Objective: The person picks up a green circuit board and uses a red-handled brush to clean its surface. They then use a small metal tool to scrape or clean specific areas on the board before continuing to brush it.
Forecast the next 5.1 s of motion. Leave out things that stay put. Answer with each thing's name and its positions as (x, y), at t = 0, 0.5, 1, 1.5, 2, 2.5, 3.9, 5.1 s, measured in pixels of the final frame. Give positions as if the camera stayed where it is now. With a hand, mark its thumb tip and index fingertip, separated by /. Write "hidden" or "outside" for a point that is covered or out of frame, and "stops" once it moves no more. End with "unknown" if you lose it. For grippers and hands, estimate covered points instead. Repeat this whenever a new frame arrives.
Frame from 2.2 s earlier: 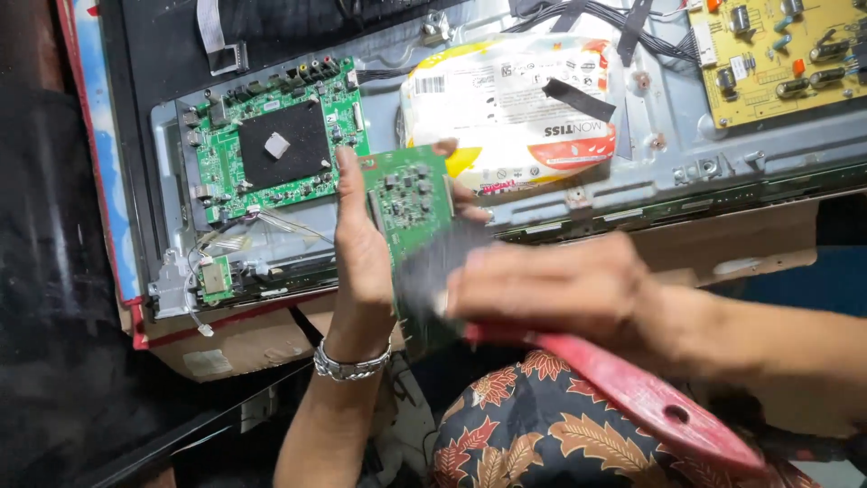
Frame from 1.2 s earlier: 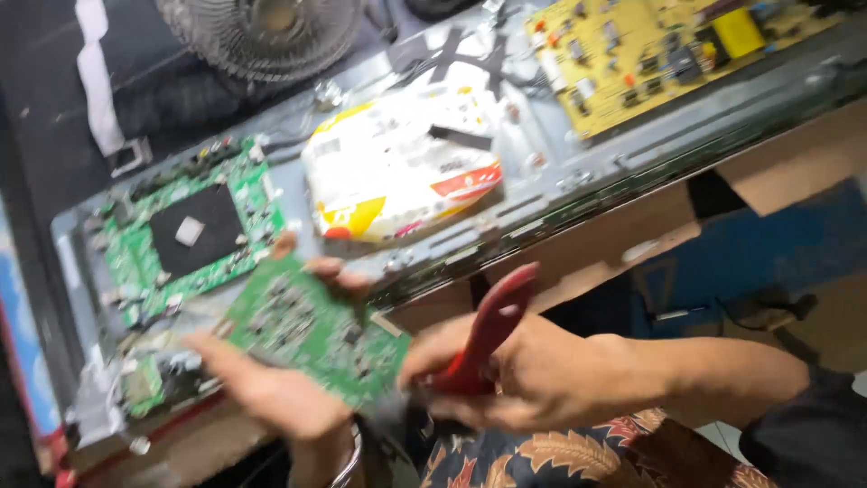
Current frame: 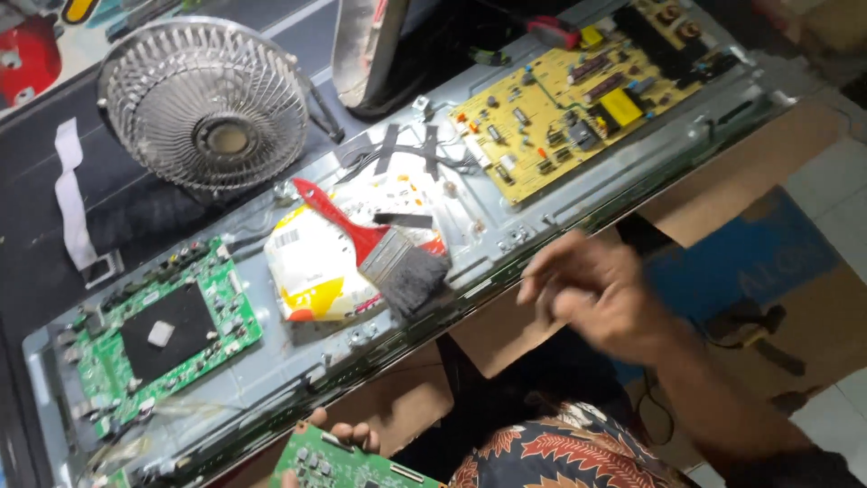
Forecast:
small green circuit board: (349, 469) (433, 418) outside outside outside outside (310, 453) (383, 421)
left hand: (288, 469)/(321, 412) (364, 418)/(375, 388) outside/(371, 485) outside outside outside (288, 431)/(314, 381) (301, 395)/(380, 352)
right hand: (549, 302)/(526, 287) (500, 430)/(483, 412) (483, 440)/(467, 433) (441, 439)/(453, 446) (419, 474)/(424, 476) (394, 322)/(380, 274) (392, 249)/(405, 217) (471, 153)/(472, 162)

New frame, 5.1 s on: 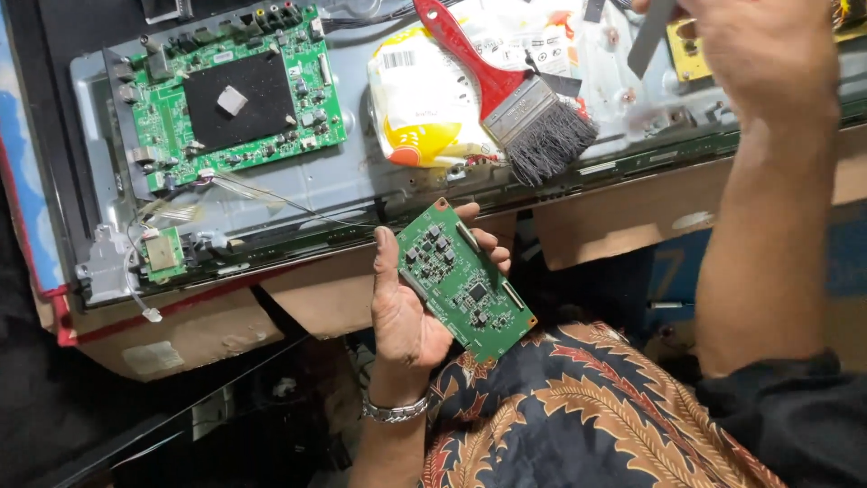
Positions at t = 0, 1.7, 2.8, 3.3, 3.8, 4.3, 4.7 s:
small green circuit board: (461, 282) hidden (545, 81) (540, 114) (496, 141) (504, 113) (505, 130)
flat metal cutter blade: (652, 35) hidden (698, 81) (684, 130) (651, 160) (710, 154) (716, 147)
left hand: (380, 228)/(474, 211) (403, 125)/(438, 178) (489, 156)/(431, 83) (494, 164)/(447, 109) (573, 183)/(533, 237) (558, 180)/(514, 215) (496, 202)/(492, 165)
right hand: outside/(659, 13) (646, 41)/(626, 22) (643, 89)/(657, 87) (626, 135)/(640, 134) (603, 161)/(610, 169) (715, 151)/(689, 175) (727, 168)/(685, 145)

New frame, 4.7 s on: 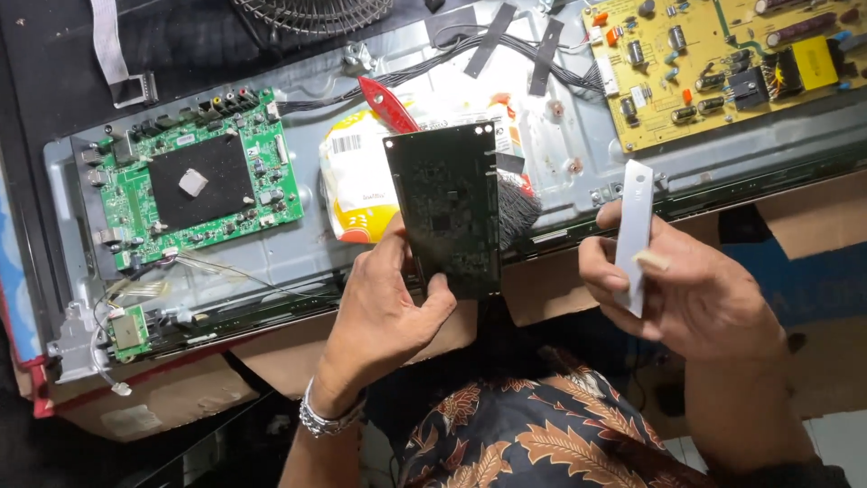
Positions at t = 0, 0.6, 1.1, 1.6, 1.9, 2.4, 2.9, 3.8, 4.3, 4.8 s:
small green circuit board: (446, 210) (467, 238) (472, 289) (408, 266) (388, 268) stops
flat metal cutter blade: (634, 237) (502, 202) (543, 209) (509, 175) (441, 179) (433, 181) (435, 181) (432, 177) (432, 176) (436, 182)
left hand: (440, 279)/(436, 242) (439, 283)/(450, 245) (417, 283)/(421, 270) (377, 160)/(369, 187) (356, 173)/(341, 205) (366, 173)/(347, 207) (370, 174)/(350, 205) (371, 173)/(353, 203) stops
right hand: (645, 258)/(607, 233) (472, 246)/(469, 230) (496, 251)/(491, 238) (468, 211)/(466, 201) (411, 213)/(413, 208) (405, 216)/(407, 213) (406, 217)/(414, 217) stops

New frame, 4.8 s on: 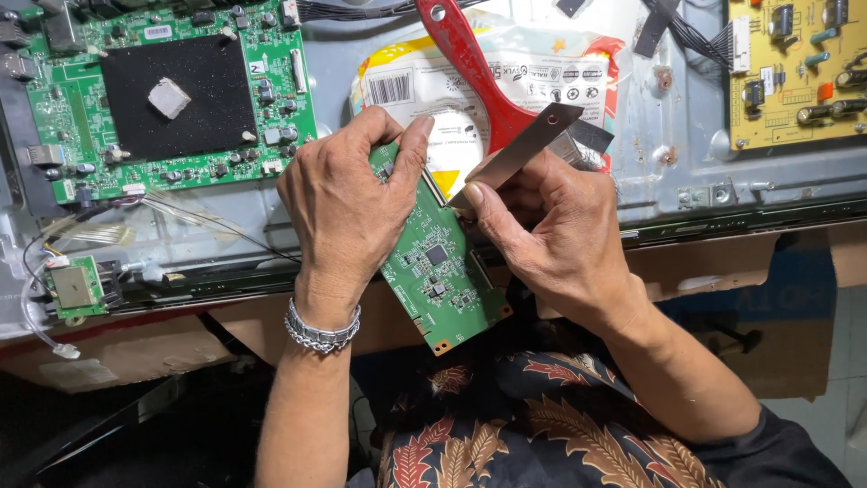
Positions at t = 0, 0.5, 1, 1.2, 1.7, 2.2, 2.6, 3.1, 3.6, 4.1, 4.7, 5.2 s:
small green circuit board: (433, 253) (434, 252) (436, 251) (436, 251) (435, 251) (435, 250) (435, 249) (436, 251) (442, 248) (441, 245) (433, 245) (405, 228)
flat metal cutter blade: (516, 152) (527, 161) (533, 161) (531, 163) (523, 157) (519, 145) (519, 145) (519, 154) (537, 153) (534, 158) (532, 155) (559, 142)
left hand: (427, 121)/(395, 156) (430, 119)/(395, 157) (430, 119)/(393, 156) (430, 119)/(396, 158) (431, 118)/(391, 160) (430, 117)/(393, 160) (430, 117)/(392, 159) (432, 115)/(394, 159) (428, 109)/(401, 148) (425, 111)/(398, 132) (426, 110)/(395, 154) (422, 103)/(377, 155)
right hand: (473, 191)/(480, 190) (472, 198)/(488, 191) (475, 194)/(485, 179) (474, 197)/(484, 181) (478, 193)/(496, 196) (474, 185)/(493, 195) (475, 185)/(491, 194) (472, 192)/(490, 198) (486, 189)/(497, 176) (484, 184)/(494, 168) (479, 184)/(489, 161) (499, 170)/(504, 151)

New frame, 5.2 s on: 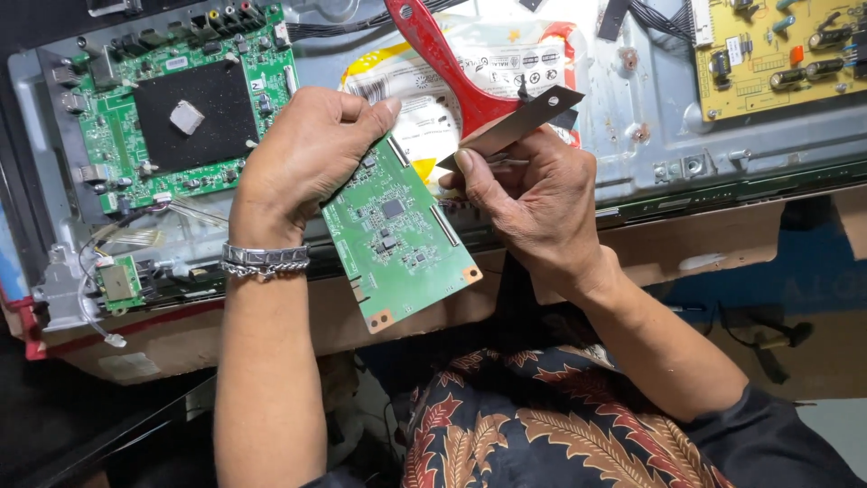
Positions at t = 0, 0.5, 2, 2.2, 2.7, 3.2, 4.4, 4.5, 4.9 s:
small green circuit board: (390, 220) (401, 234) (384, 229) (384, 228) (386, 228) (388, 225) (421, 313) stops
flat metal cutter blade: (512, 127) (513, 126) (540, 191) (528, 189) (520, 190) (517, 192) (556, 328) (569, 307) (558, 212)
left hand: (399, 105)/(358, 154) (401, 109)/(391, 145) (338, 116)/(321, 165) (336, 117)/(320, 165) (337, 114)/(324, 161) (337, 114)/(325, 160) (408, 280)/(388, 246) (414, 276)/(395, 248) (400, 268)/(389, 232)
right hand: (459, 157)/(465, 140) (460, 158)/(466, 140) (493, 225)/(483, 214) (484, 224)/(479, 213) (478, 220)/(492, 209) (477, 224)/(484, 205) (510, 337)/(516, 322) (524, 318)/(523, 300) (507, 232)/(502, 218)

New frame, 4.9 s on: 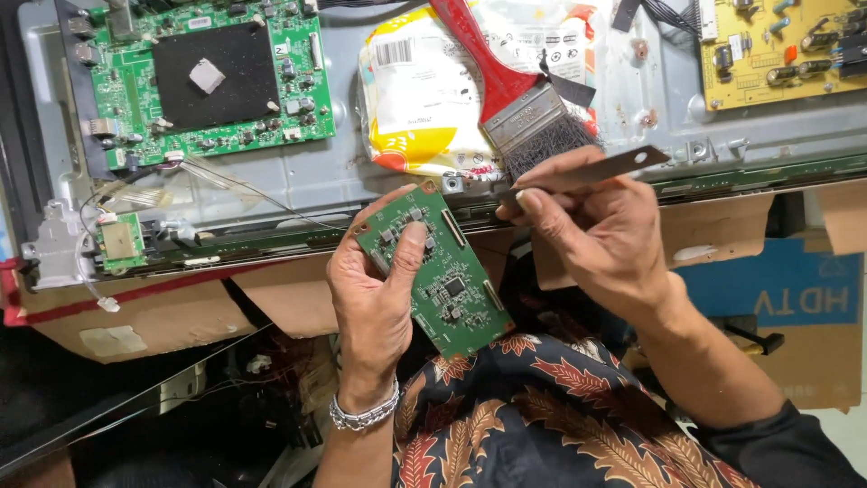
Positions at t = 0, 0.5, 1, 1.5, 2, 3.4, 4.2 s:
small green circuit board: (433, 271) (409, 259) (410, 246) (410, 244) (415, 242) (428, 280) (429, 315)
red-handled paintbrush: (507, 89) (507, 89) (507, 89) (507, 89) (507, 89) (529, 100) (644, 182)
flat metal cutter blade: (580, 176) (496, 137) (499, 139) (505, 136) (506, 132) (460, 78) (460, 78)
left hand: (420, 230)/(409, 195) (404, 215)/(411, 180) (420, 211)/(425, 179) (422, 207)/(429, 178) (428, 207)/(435, 176) (337, 221)/(439, 182) (394, 236)/(455, 220)
right hand: (529, 195)/(523, 184) (457, 183)/(448, 176) (466, 185)/(459, 184) (468, 179)/(460, 178) (470, 183)/(473, 184) (522, 132)/(562, 89) (583, 207)/(543, 204)

